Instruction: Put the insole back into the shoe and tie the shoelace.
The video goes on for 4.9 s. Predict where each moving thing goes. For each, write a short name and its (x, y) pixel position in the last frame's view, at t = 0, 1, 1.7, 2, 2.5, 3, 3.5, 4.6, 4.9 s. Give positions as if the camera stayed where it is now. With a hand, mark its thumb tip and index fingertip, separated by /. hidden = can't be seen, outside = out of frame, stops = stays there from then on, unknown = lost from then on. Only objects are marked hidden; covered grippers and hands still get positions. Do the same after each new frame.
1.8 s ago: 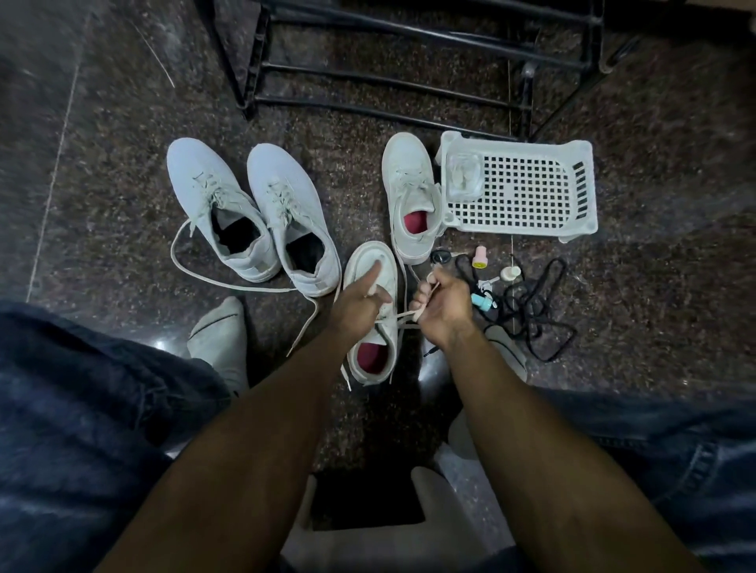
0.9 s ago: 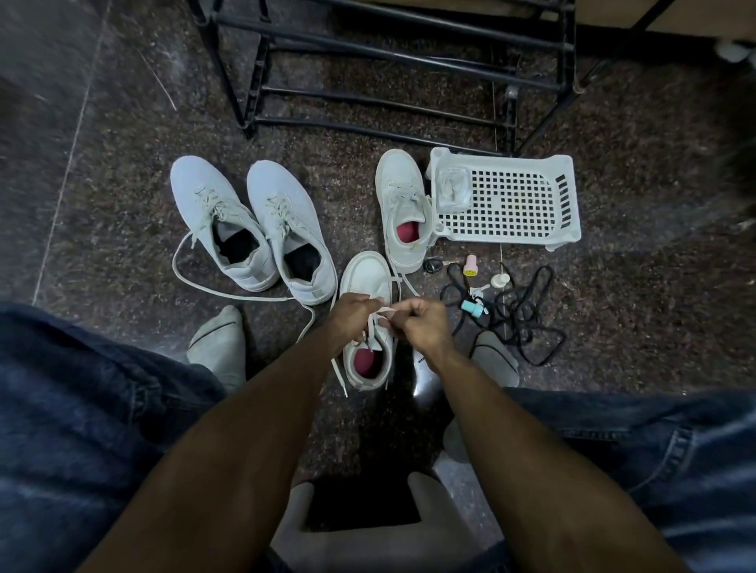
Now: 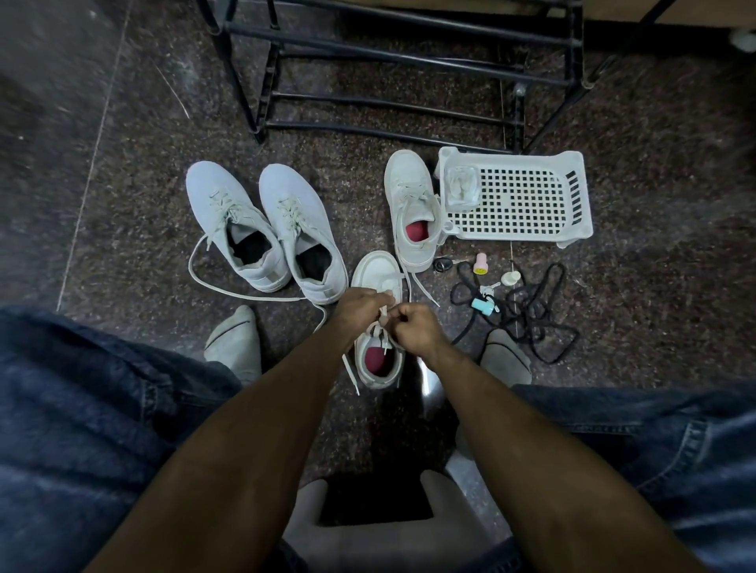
small white sneaker with red insole: (378, 320) (380, 320) (380, 322) (379, 324) (378, 322) (378, 324) (372, 255) (373, 266) (373, 266)
small white sneaker with red insole: (412, 210) (412, 210) (412, 210) (412, 210) (412, 210) (412, 210) (412, 208) (417, 338) (416, 338)
left hand: (393, 298)/(389, 310) (376, 320)/(375, 319) (373, 324)/(372, 327) (380, 321)/(369, 331) (354, 318)/(345, 329) (381, 355)/(374, 333) (358, 276)/(348, 276) (406, 354)/(398, 363) (398, 355)/(389, 365)
right hand: (383, 324)/(384, 327) (379, 323)/(380, 325) (386, 326)/(383, 323) (388, 326)/(383, 325) (430, 321)/(422, 311) (387, 347)/(398, 333) (414, 258)/(420, 242) (424, 347)/(429, 363) (434, 353)/(436, 346)

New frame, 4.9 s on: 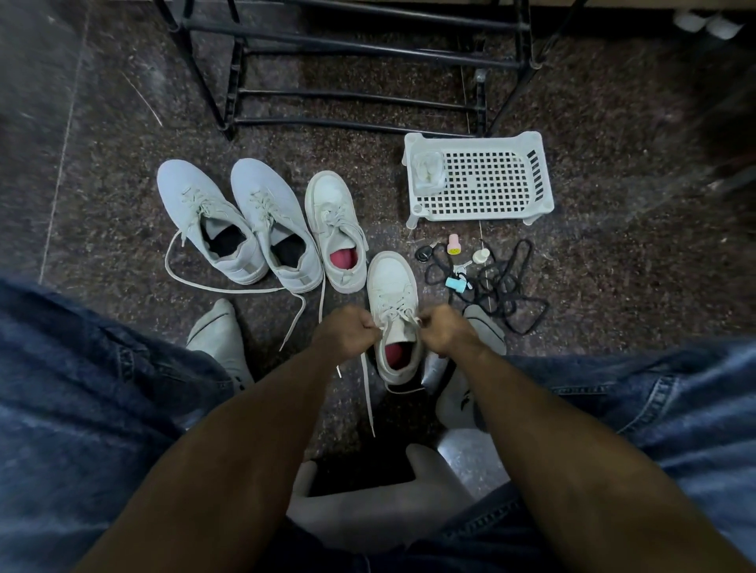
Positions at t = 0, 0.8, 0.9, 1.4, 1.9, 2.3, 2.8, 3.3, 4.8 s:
small white sneaker with red insole: (393, 317) (387, 321) (388, 322) (387, 329) (386, 337) (387, 335) (387, 330) (387, 326) (386, 318)
left hand: (376, 333)/(367, 343) (337, 321)/(334, 328) (345, 300)/(339, 308) (420, 252)/(418, 288) (440, 225)/(420, 252) (438, 157)/(435, 201) (395, 241)/(406, 243) (364, 227)/(369, 235) (347, 326)/(327, 324)
right hand: (410, 329)/(412, 324) (441, 326)/(455, 332) (449, 327)/(447, 331) (420, 245)/(413, 256) (410, 257)/(407, 268) (434, 217)/(419, 210) (420, 204)/(415, 219) (408, 232)/(418, 246) (439, 324)/(454, 333)

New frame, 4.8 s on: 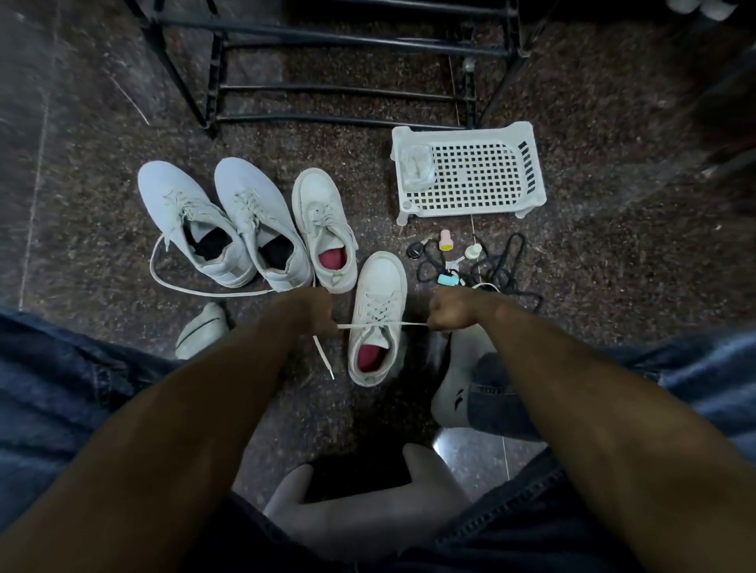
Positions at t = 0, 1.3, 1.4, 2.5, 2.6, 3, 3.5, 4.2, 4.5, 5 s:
left hand: (337, 328)/(318, 326) (408, 333)/(412, 323) (407, 314)/(406, 323) (378, 285)/(374, 288) (377, 284)/(372, 291) (373, 331)/(373, 327) (370, 331)/(371, 326) (362, 318)/(365, 317) (369, 327)/(363, 328) (363, 320)/(344, 334)
right hand: (431, 323)/(446, 332) (416, 256)/(409, 261) (412, 255)/(398, 251) (405, 334)/(375, 323) (386, 331)/(378, 335) (384, 325)/(380, 326) (382, 321)/(383, 319) (384, 322)/(377, 321) (378, 315)/(375, 324) (392, 327)/(382, 324)

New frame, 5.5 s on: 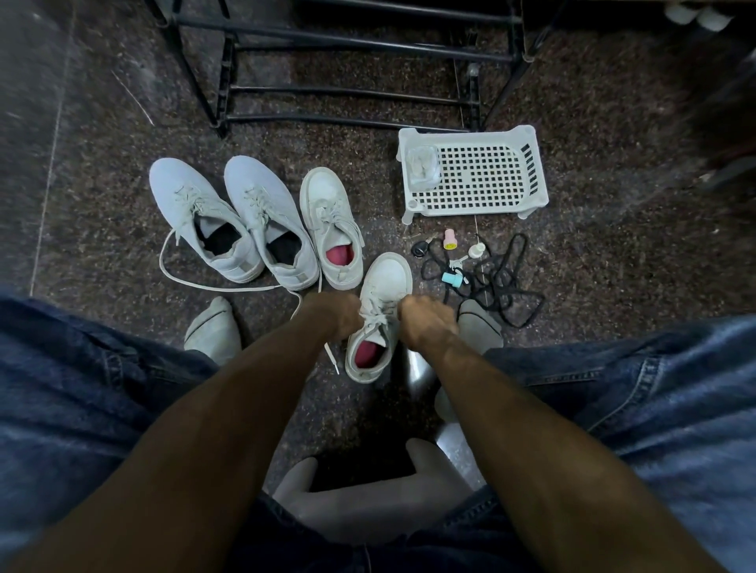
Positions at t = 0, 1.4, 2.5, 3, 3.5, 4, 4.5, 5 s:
small white sneaker with red insole: (332, 228) (325, 187) (296, 209) stops
small white sneaker with red insole: (378, 317) (373, 183) (366, 202) stops
large white sneaker with black insole: (272, 223) (272, 223) (321, 308) (321, 308) (322, 307) (325, 315) (320, 314) (320, 310)
left hand: (360, 319)/(352, 316) (340, 244)/(347, 238) (309, 339)/(306, 328) (301, 322)/(297, 325) (270, 285)/(267, 295) (334, 247)/(338, 276) (361, 245)/(358, 269) (272, 116)/(292, 123)
right hand: (399, 322)/(403, 314) (384, 240)/(385, 227) (346, 324)/(344, 321) (349, 317)/(352, 320) (373, 315)/(379, 320) (335, 220)/(339, 253) (347, 274)/(344, 290) (328, 230)/(325, 248)

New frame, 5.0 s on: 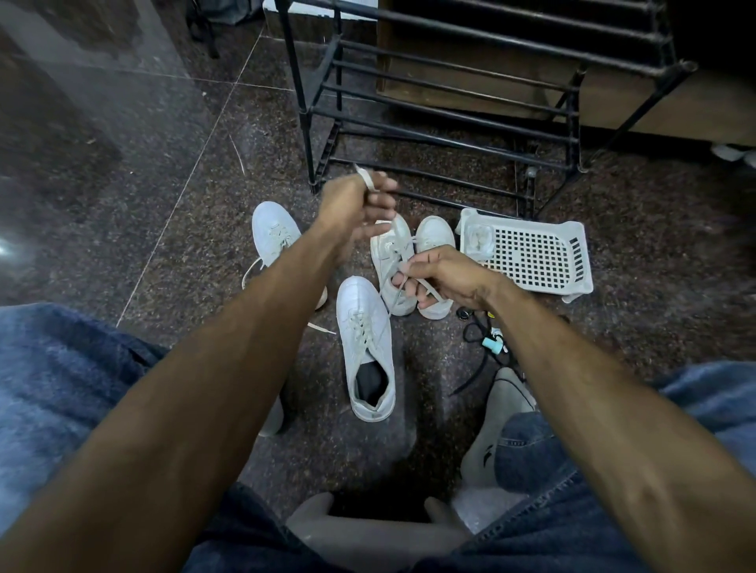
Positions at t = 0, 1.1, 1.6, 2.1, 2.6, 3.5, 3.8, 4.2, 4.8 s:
left hand: (383, 182)/(395, 189) (285, 305)/(280, 300) (352, 353)/(349, 350) (331, 329)/(330, 330) (342, 302)/(350, 295) (379, 330)/(387, 336) (373, 329)/(383, 342) (371, 330)/(378, 339) (376, 329)/(373, 331)
right hand: (400, 273)/(395, 287) (480, 298)/(488, 302) (386, 349)/(385, 344) (400, 340)/(401, 352) (394, 299)/(382, 309) (406, 287)/(393, 284) (384, 333)/(381, 328) (391, 333)/(384, 330) (389, 359)/(366, 343)

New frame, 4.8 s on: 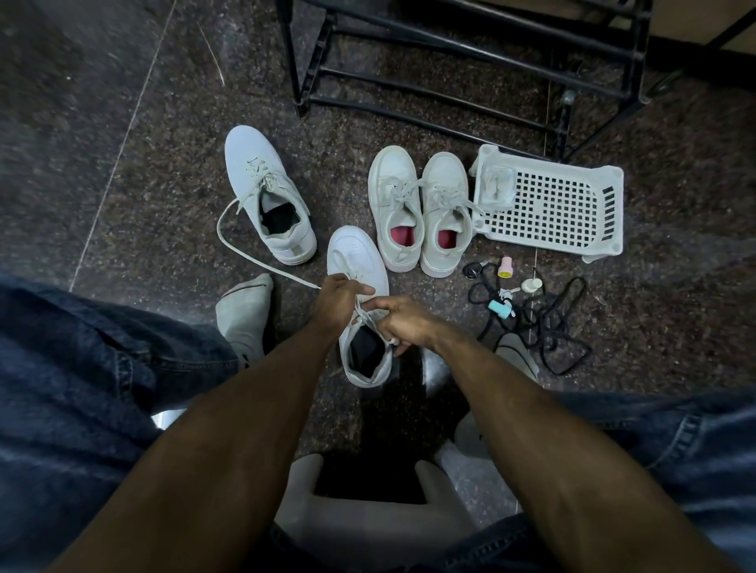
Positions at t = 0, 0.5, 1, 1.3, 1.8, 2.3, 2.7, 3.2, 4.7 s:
large white sneaker with black insole: (360, 306) (360, 306) (360, 307) (359, 306) (361, 306) (359, 308) (360, 308) (359, 305) (342, 198)
large white sneaker with black insole: (269, 195) (269, 195) (269, 195) (269, 195) (269, 195) (269, 195) (269, 195) (269, 195) (329, 312)
left hand: (371, 293)/(368, 296) (363, 310)/(356, 315) (358, 313)/(356, 312) (357, 308)/(354, 311) (350, 312)/(358, 311) (362, 319)/(351, 329) (344, 326)/(341, 342) (321, 269)/(323, 276) (361, 346)/(359, 353)
right hand: (386, 329)/(360, 309) (371, 311)/(364, 314) (366, 311)/(361, 312) (359, 313)/(356, 313) (372, 317)/(364, 311) (372, 319)/(360, 321) (394, 318)/(399, 310) (363, 379)/(366, 365) (356, 338)/(371, 337)

